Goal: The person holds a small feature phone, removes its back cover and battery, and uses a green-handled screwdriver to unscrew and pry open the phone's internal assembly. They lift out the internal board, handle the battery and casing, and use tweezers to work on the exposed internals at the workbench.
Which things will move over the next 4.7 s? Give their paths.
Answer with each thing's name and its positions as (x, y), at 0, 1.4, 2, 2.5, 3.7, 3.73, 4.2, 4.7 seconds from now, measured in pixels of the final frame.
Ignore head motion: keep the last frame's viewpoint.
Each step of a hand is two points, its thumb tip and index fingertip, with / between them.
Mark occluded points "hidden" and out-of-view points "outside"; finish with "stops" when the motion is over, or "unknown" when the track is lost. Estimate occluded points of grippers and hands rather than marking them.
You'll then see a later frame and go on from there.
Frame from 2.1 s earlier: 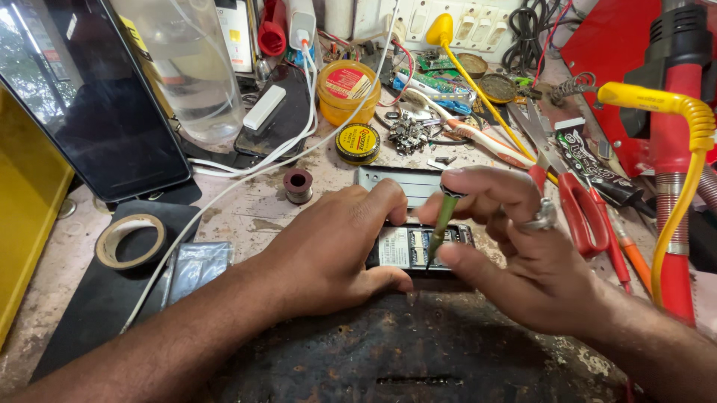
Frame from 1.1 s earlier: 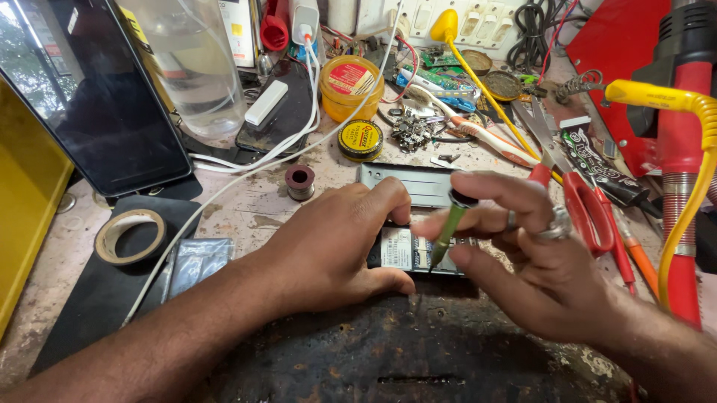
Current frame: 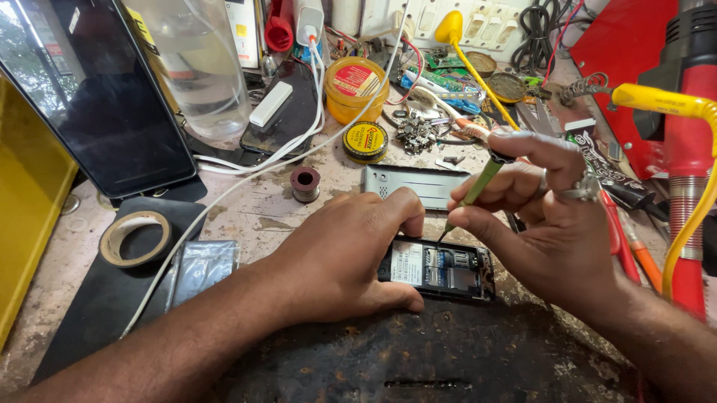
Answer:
green-handled screwdriver: (475, 193) (460, 206) (459, 199) (468, 187) (461, 210) (461, 211) (469, 204) (468, 189)
left hand: (419, 307)/(410, 230) (415, 311)/(418, 259) (413, 310)/(414, 263) (412, 315)/(421, 262) (419, 315)/(426, 260) (420, 315)/(426, 260) (432, 255)/(432, 228) (387, 307)/(384, 223)
right hand: (465, 220)/(499, 148) (466, 222)/(481, 166) (459, 227)/(477, 161) (457, 212)/(471, 160) (468, 220)/(481, 173) (468, 220)/(484, 175) (472, 214)/(489, 164) (466, 212)/(490, 146)

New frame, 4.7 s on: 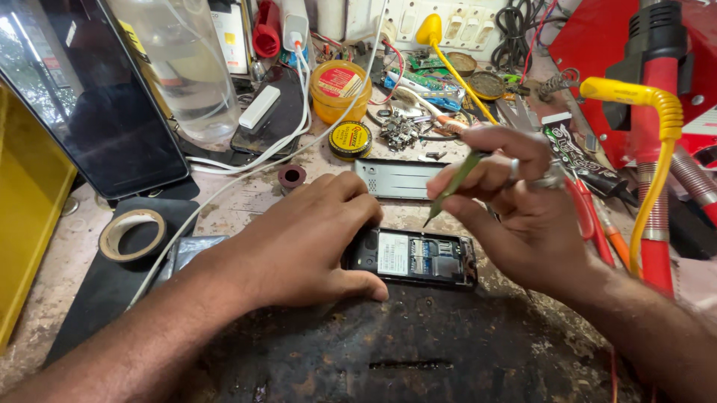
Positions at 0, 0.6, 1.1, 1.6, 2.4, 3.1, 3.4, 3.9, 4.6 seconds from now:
black feature phone: (411, 256) (399, 219) (369, 284) (388, 284) (394, 272) (390, 259) stops
green-handled screwdriver: (453, 184) (450, 178) (485, 171) (469, 183) (466, 190) (454, 196) (446, 201) (446, 196) (461, 194)
left hand: (379, 300)/(375, 219) (377, 191)/(372, 160) (399, 260)/(398, 228) (410, 273)/(415, 242) (418, 323)/(410, 238) (406, 295)/(415, 228) (404, 294)/(416, 227) (418, 299)/(419, 229) (415, 299)/(422, 230)
right hand: (453, 206)/(472, 141) (449, 202)/(440, 207) (488, 171)/(523, 112) (475, 189)/(513, 140) (470, 199)/(502, 146) (444, 228)/(476, 161) (449, 229)/(470, 172) (454, 210)/(472, 156) (457, 203)/(486, 153)

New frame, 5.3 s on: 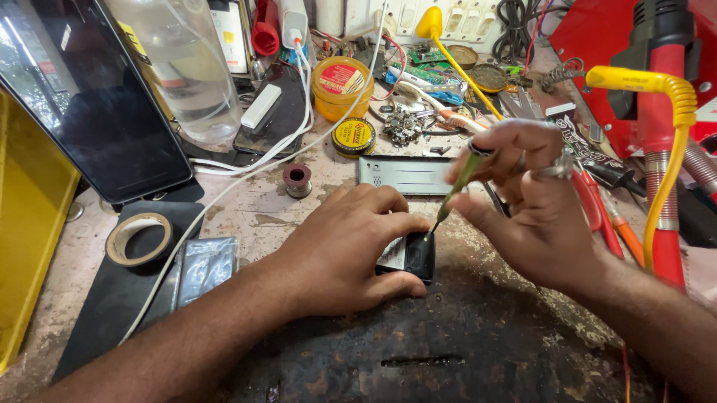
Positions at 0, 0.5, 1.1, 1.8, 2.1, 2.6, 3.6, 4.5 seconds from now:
black feature phone: (394, 255) (396, 256) (395, 252) (390, 237) stops
green-handled screwdriver: (458, 186) (451, 185) (458, 188) (466, 200) (462, 209) (462, 210) (457, 212) (453, 218)
left hand: (421, 294)/(424, 227) (418, 296)/(426, 226) (412, 296)/(414, 232) (412, 279)/(411, 213) (411, 278)/(410, 211) (409, 277)/(427, 224) (410, 282)/(423, 237) (407, 281)/(425, 234)
right hand: (456, 207)/(475, 150) (456, 214)/(472, 148) (447, 222)/(480, 139) (467, 219)/(500, 149) (462, 237)/(495, 171) (455, 239)/(488, 167) (465, 214)/(477, 166) (457, 249)/(482, 180)

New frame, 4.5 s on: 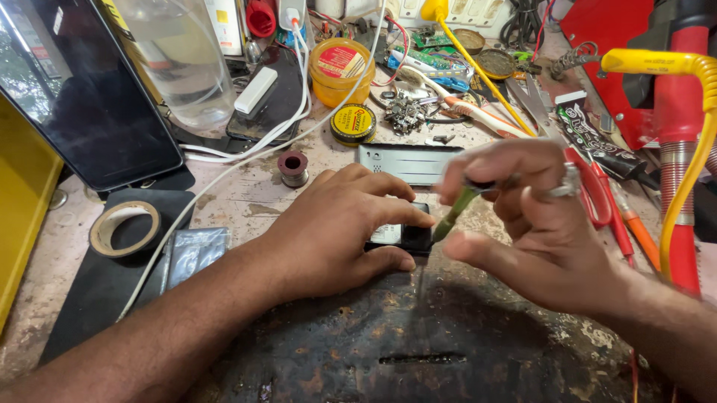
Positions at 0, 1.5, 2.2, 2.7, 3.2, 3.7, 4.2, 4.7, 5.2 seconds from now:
black feature phone: (389, 234) (426, 227) (414, 239) (416, 232) (401, 115) (354, 110) (350, 106) (359, 102) (368, 99)
green-handled screwdriver: (456, 210) (502, 155) (497, 126) (506, 120) (456, 189) (470, 226) (464, 182) (463, 156) (456, 188)
left hand: (407, 274)/(426, 227) (413, 247)/(422, 207) (426, 217)/(405, 215) (422, 278)/(423, 193) (397, 153)/(391, 102) (333, 83)/(373, 127) (317, 63)/(371, 114) (332, 65)/(382, 112) (342, 67)/(391, 107)
right hand: (459, 242)/(487, 171) (502, 177)/(556, 93) (490, 138)/(539, 62) (497, 132)/(546, 49) (453, 205)/(424, 170) (456, 251)/(462, 243) (445, 195)/(447, 181) (450, 165)/(466, 158) (436, 197)/(434, 186)

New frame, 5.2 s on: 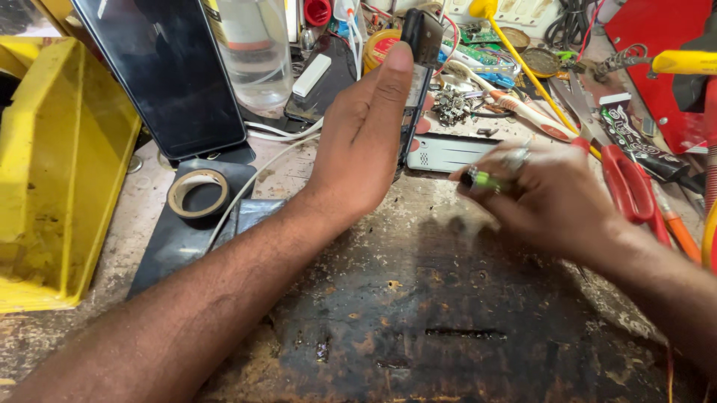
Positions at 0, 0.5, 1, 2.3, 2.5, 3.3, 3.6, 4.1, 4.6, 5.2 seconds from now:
black feature phone: (417, 90) (412, 84) (406, 76) (431, 133) (429, 161) (440, 240) (451, 236) (445, 242) (450, 236) (455, 239)
green-handled screwdriver: (488, 182) (442, 194) (425, 193) (484, 147) (521, 111) (548, 154) (503, 213) (491, 223) (493, 228) (465, 226)
left hand: (399, 57)/(434, 99) (391, 51)/(430, 95) (379, 46)/(422, 84) (420, 81)/(446, 126) (432, 118)/(446, 140) (455, 227)/(452, 194) (440, 229)/(466, 187) (449, 234)/(469, 186) (430, 246)/(435, 228) (417, 279)/(435, 247)
right hand: (468, 191)/(466, 180) (438, 204)/(437, 186) (408, 205)/(405, 190) (476, 160)/(477, 139) (506, 123)/(505, 109) (543, 155)/(589, 87) (510, 230)/(551, 165) (495, 245)/(541, 183) (498, 247)/(546, 180) (480, 261)/(501, 193)

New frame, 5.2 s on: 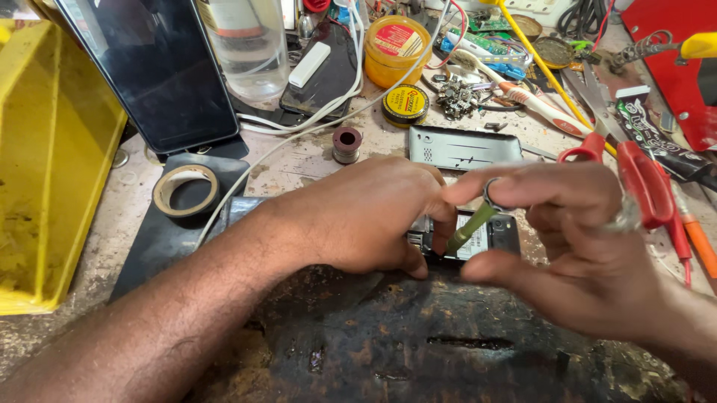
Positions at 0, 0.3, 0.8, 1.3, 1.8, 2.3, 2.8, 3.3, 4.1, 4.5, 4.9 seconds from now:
black feature phone: (459, 238) (461, 240) (459, 240) (464, 201) (458, 206) (461, 222) (467, 95) (440, 71) (445, 65) (428, 52) (427, 51)
green-handled screwdriver: (470, 226) (479, 240) (465, 231) (528, 171) (509, 174) (505, 183) (608, 103) (471, 179) (462, 168) (439, 180) (476, 184)
left hand: (419, 280)/(438, 247) (421, 280)/(438, 251) (420, 265)/(440, 205) (450, 206)/(444, 193) (432, 180)/(413, 174) (441, 151)/(407, 164) (430, 108)/(422, 104) (419, 81)/(408, 81) (425, 72)/(417, 72) (407, 53)/(397, 53) (404, 49)/(395, 54)
right hand: (486, 263)/(509, 193) (468, 285)/(503, 208) (458, 269)/(483, 192) (513, 191)/(506, 157) (489, 193)/(501, 198) (480, 202)/(490, 213) (552, 123)/(539, 142) (458, 190)/(457, 174) (449, 180)/(459, 172) (441, 193)/(444, 181) (456, 201)/(466, 181)

